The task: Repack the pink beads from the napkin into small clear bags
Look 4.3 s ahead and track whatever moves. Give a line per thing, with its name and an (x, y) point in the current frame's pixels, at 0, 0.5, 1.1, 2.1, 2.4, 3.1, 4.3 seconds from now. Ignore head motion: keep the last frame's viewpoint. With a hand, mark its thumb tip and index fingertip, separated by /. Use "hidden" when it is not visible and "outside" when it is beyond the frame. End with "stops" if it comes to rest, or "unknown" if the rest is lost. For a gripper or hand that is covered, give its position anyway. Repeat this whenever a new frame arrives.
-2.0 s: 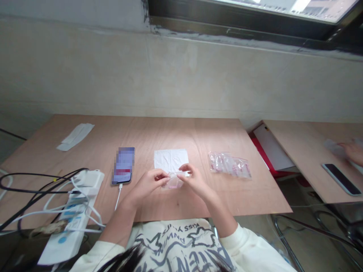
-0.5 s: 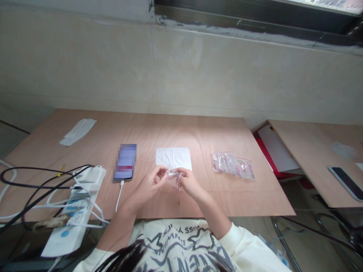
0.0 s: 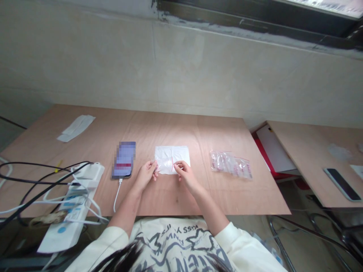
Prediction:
left hand: (159, 162)/(158, 167) (158, 160)/(157, 163) (157, 160)/(154, 162) (159, 156)/(156, 156) (160, 156)/(158, 156) (160, 156)/(158, 156) (161, 159)/(162, 157)
right hand: (175, 165)/(175, 166) (173, 163)/(174, 166) (201, 158)/(202, 155) (209, 162)/(206, 158) (207, 162)/(204, 160) (197, 160)/(194, 160) (180, 157)/(179, 160)

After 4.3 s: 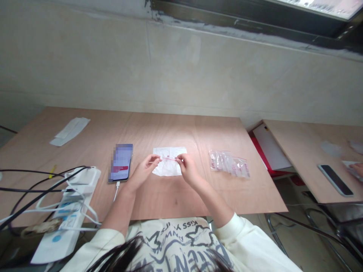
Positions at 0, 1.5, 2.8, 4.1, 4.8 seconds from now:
small clear zip bag: (168, 165) (170, 179) (168, 181) (174, 136) (174, 136)
left hand: (159, 162)/(160, 160) (172, 168)/(173, 171) (163, 169)/(163, 175) (156, 171)/(157, 170) (168, 168)/(171, 166)
right hand: (178, 159)/(177, 163) (174, 168)/(177, 170) (175, 167)/(176, 171) (220, 157)/(225, 155) (182, 166)/(179, 170)

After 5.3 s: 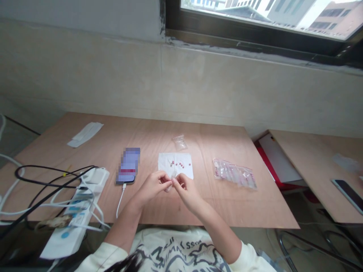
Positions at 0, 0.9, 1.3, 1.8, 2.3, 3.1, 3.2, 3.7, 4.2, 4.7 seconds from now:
right hand: (172, 179)/(175, 186) (171, 173)/(175, 178) (174, 173)/(175, 180) (169, 176)/(174, 182) (171, 177)/(171, 181) (173, 178)/(175, 179) (174, 177)/(175, 179) (172, 178)/(175, 181) (175, 173)/(177, 176) (173, 179)/(176, 181)

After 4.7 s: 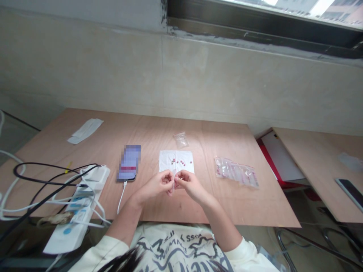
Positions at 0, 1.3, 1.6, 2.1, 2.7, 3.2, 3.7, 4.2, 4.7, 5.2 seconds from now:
small clear zip bag: (172, 185) (172, 181) (171, 169) (169, 168) (168, 167) (168, 166) (167, 167) (166, 166) (160, 166) (159, 162)
left hand: (177, 183)/(173, 183) (167, 174)/(169, 180) (164, 170)/(162, 173) (163, 165)/(163, 169) (163, 164)/(162, 167) (164, 163)/(162, 167) (160, 163)/(161, 164) (160, 162)/(160, 165) (155, 168)/(155, 168) (154, 165)/(154, 166)
right hand: (174, 178)/(177, 180) (176, 178)/(173, 179) (180, 170)/(183, 168) (176, 167)/(177, 170) (176, 168)/(178, 171) (177, 167)/(178, 169) (176, 166)/(177, 166) (177, 165)/(179, 165) (198, 164)/(199, 168) (197, 141)/(197, 142)

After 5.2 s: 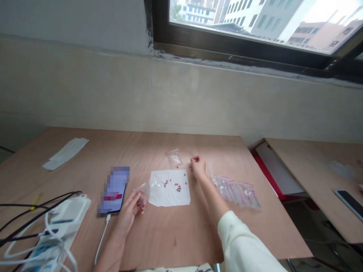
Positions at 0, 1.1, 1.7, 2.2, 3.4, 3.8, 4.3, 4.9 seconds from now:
small clear zip bag: (150, 188) (144, 180) (145, 180) (149, 186) (148, 185) (155, 189) (174, 192) (170, 207)
pink bead: hidden hidden (175, 130) (182, 180) hidden hidden hidden hidden
left hand: (143, 194)/(144, 193) (137, 188)/(139, 189) (138, 188)/(139, 188) (143, 194)/(143, 192) (140, 194)/(141, 193) (145, 197)/(146, 196) (167, 204)/(167, 195) (166, 195)/(166, 196)
right hand: (192, 159)/(191, 160) (171, 133)/(168, 133) (173, 131)/(169, 131) (183, 182)/(181, 182) (177, 167)/(177, 168) (177, 176)/(177, 176) (181, 187)/(182, 189) (179, 193)/(181, 196)

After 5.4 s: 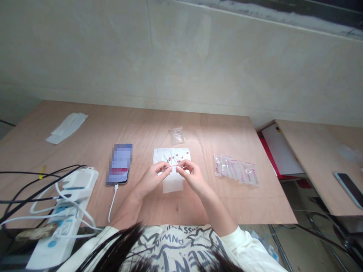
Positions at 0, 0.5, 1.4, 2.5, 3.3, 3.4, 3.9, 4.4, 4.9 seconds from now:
small clear zip bag: (173, 179) (176, 185) (175, 132) (176, 136) stops
small clear zip bag: hidden (252, 174) (252, 174) (263, 175) (169, 188) (165, 195) (168, 187) (165, 198) (166, 193)
left hand: (172, 170)/(173, 172) (169, 173)/(168, 176) (153, 163)/(155, 162) (157, 176)/(159, 173) (167, 187)/(166, 188) (168, 186)/(168, 187) (172, 183)/(172, 185) (169, 187)/(167, 195) (169, 184)/(167, 189)
right hand: (177, 168)/(178, 170) (178, 173)/(181, 176) (180, 129)/(180, 131) (259, 173)/(260, 170) (175, 182)/(179, 185) (167, 184)/(172, 191) (170, 178)/(171, 185) (168, 186)/(171, 194) (173, 184)/(177, 191)

